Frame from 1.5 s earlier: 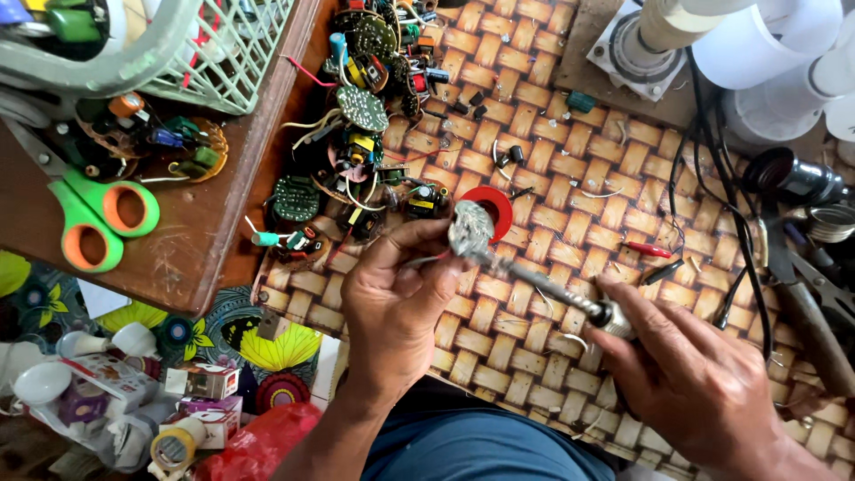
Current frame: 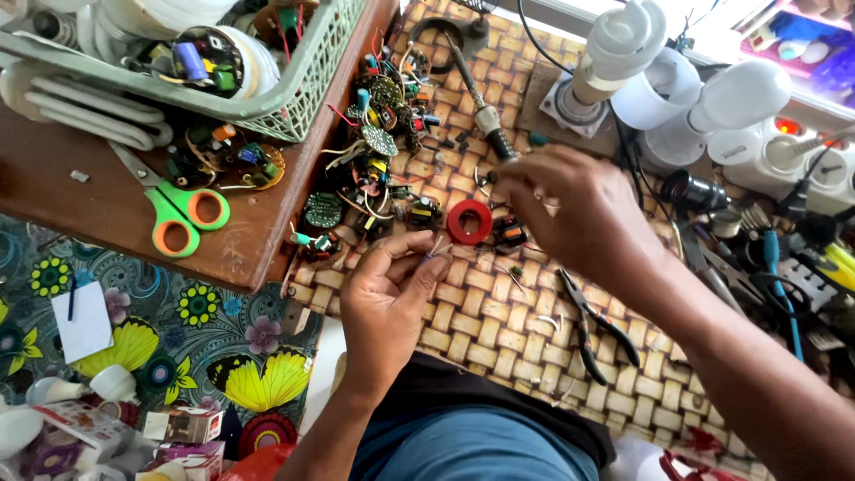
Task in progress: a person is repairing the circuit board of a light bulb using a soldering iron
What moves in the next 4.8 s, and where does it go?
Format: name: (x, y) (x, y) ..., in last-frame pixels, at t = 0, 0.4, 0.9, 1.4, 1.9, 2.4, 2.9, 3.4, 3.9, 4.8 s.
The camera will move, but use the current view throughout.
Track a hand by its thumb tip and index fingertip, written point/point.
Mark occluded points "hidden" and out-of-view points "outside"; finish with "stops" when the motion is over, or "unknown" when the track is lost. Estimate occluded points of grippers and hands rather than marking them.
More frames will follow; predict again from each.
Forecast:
soldering iron: (492, 127) (492, 127) (492, 127) (492, 127) (492, 127) (492, 127) (492, 127) (492, 127) (492, 127) (544, 185)
round bulb circuit board: (509, 232) (509, 232) (531, 244) (642, 237) (584, 279) (535, 279) (544, 277) (534, 267) (509, 275) (465, 266)
small blue capacitor with wire leads: (426, 259) (429, 264) (438, 257) (568, 218) (567, 190) stops
left hand: (441, 261)/(429, 239) (460, 261)/(455, 247) (466, 249)/(459, 239) (604, 214)/(608, 196) (566, 276)/(568, 247) (527, 295)/(521, 255) (548, 303)/(536, 254) (538, 295)/(521, 260) (494, 271)/(499, 251) (448, 259)/(458, 245)
right hand: (502, 189)/(494, 174) (510, 256)/(517, 206) (525, 276)/(531, 218) (632, 261)/(656, 205) (577, 311)/(603, 249) (560, 295)/(559, 271) (572, 287)/(569, 269) (536, 281)/(536, 255) (521, 256)/(512, 240) (565, 219)/(559, 179)

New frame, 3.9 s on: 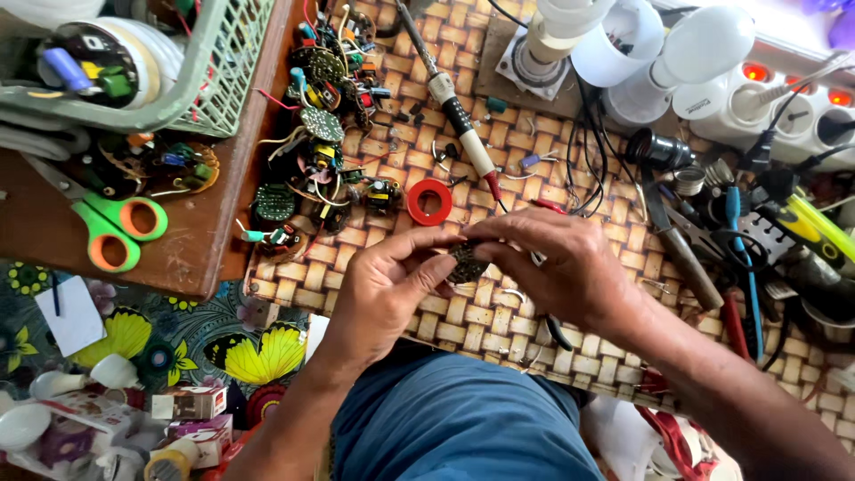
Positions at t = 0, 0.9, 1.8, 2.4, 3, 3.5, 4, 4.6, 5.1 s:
soldering iron: (445, 95) (498, 164) (565, 243) (559, 244) (559, 243) (557, 241) stops
round bulb circuit board: (466, 262) (425, 253) (432, 256) (432, 257) (436, 259) (435, 259) (430, 250) (432, 252) (436, 258)
left hand: (452, 257)/(457, 235) (406, 248)/(416, 231) (411, 244)/(426, 231) (415, 245)/(424, 233) (422, 257)/(427, 238) (423, 265)/(428, 240) (423, 265)/(429, 237) (425, 269)/(426, 247) (424, 273)/(429, 251)
right hand: (475, 243)/(464, 228) (523, 197)/(514, 155) (548, 258)/(578, 233) (547, 256)/(575, 236) (547, 260)/(574, 233) (545, 262)/(570, 234) stops

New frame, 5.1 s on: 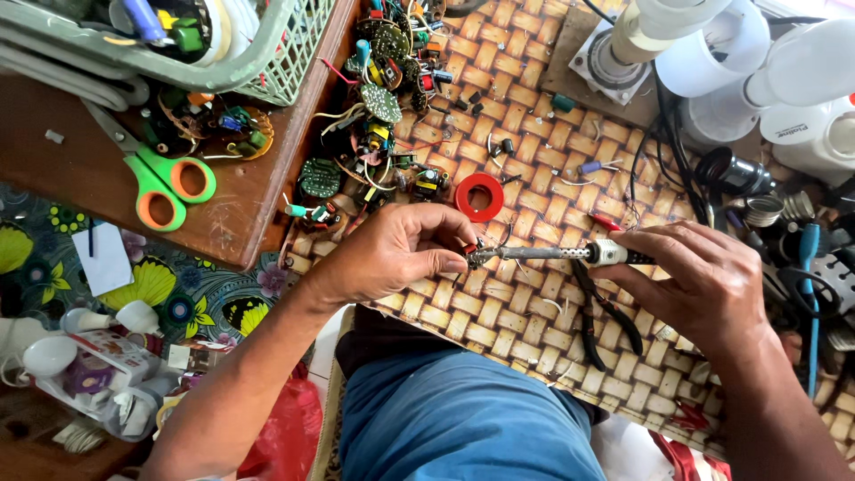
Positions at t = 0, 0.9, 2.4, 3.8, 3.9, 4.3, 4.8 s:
round bulb circuit board: (478, 254) (478, 258) (486, 243) (493, 225) (495, 224) (498, 215) (498, 207)
left hand: (463, 268)/(472, 245) (464, 268)/(470, 245) (458, 230)/(469, 225) (466, 222)/(469, 211) (466, 224)/(469, 213) (470, 218)/(473, 205) (471, 214)/(469, 200)

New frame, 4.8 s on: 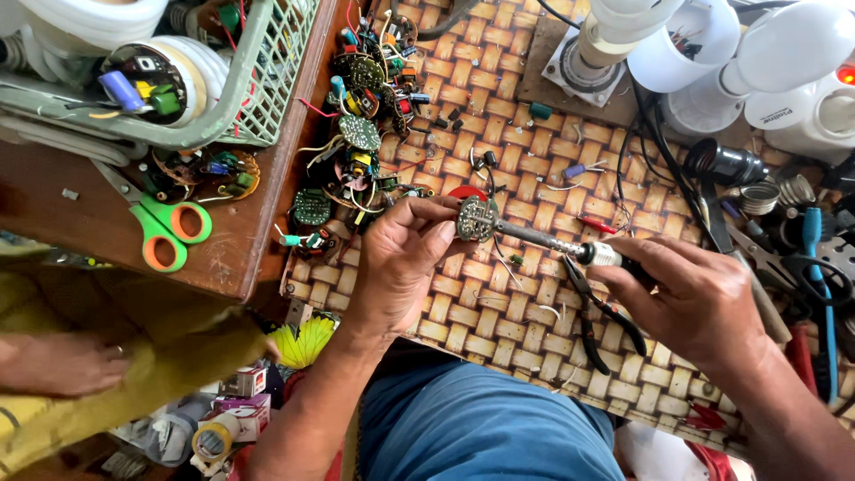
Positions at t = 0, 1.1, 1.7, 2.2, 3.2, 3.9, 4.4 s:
round bulb circuit board: (476, 219) (484, 196) stops
left hand: (450, 229)/(447, 215) (456, 220)/(455, 200) (458, 210)/(459, 198) (461, 210)/(456, 201) (461, 213)/(454, 200) (462, 209)/(456, 198) (463, 208)/(460, 195)

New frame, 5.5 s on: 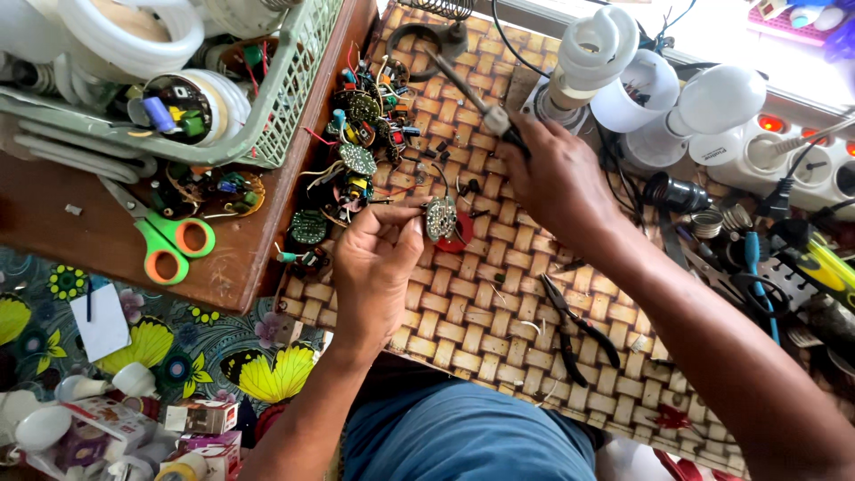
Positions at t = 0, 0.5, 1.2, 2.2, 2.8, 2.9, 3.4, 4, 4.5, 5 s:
soldering iron: (500, 124) (478, 126) stops
round bulb circuit board: (441, 219) (455, 227) (471, 273) (471, 273) (471, 273) (471, 273) (458, 267) (380, 242) stops
left hand: (422, 225)/(419, 215) (441, 241)/(436, 229) (452, 253)/(442, 242) (485, 256)/(485, 247) (437, 237)/(439, 228) (439, 240)/(443, 233) (373, 244)/(378, 230) (350, 238)/(352, 228) (421, 223)/(422, 209) (471, 209)/(477, 197)
right hand: (504, 152)/(510, 116) (455, 257)/(459, 194) (465, 301)/(465, 245) (525, 235)/(519, 228) (528, 240)/(531, 217) (460, 294)/(466, 253) (451, 296)/(442, 236) (468, 235)/(467, 203) (532, 218)/(535, 189) (590, 191)/(600, 168)

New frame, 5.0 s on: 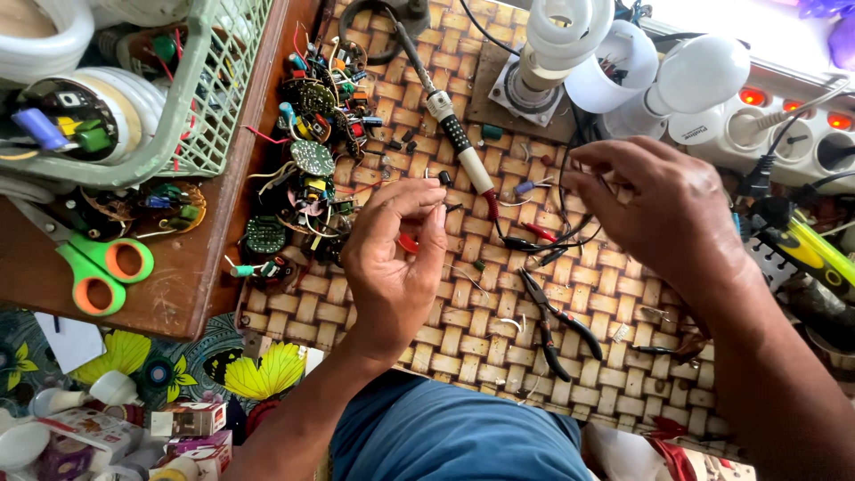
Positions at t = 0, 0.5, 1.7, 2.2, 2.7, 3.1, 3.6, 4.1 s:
left hand: (436, 211)/(441, 198) (428, 204)/(431, 193) (421, 203)/(425, 194) (415, 204)/(422, 194) (466, 209)/(471, 195) (493, 203)/(500, 193) (575, 202)/(572, 197) (547, 180)/(543, 167)
right hand: (566, 181)/(575, 155) (571, 176)/(577, 159) (557, 185)/(565, 166) (568, 183)/(571, 165) (652, 168)/(664, 154) (660, 182)/(670, 166) (707, 170)/(716, 149) (625, 205)/(631, 182)

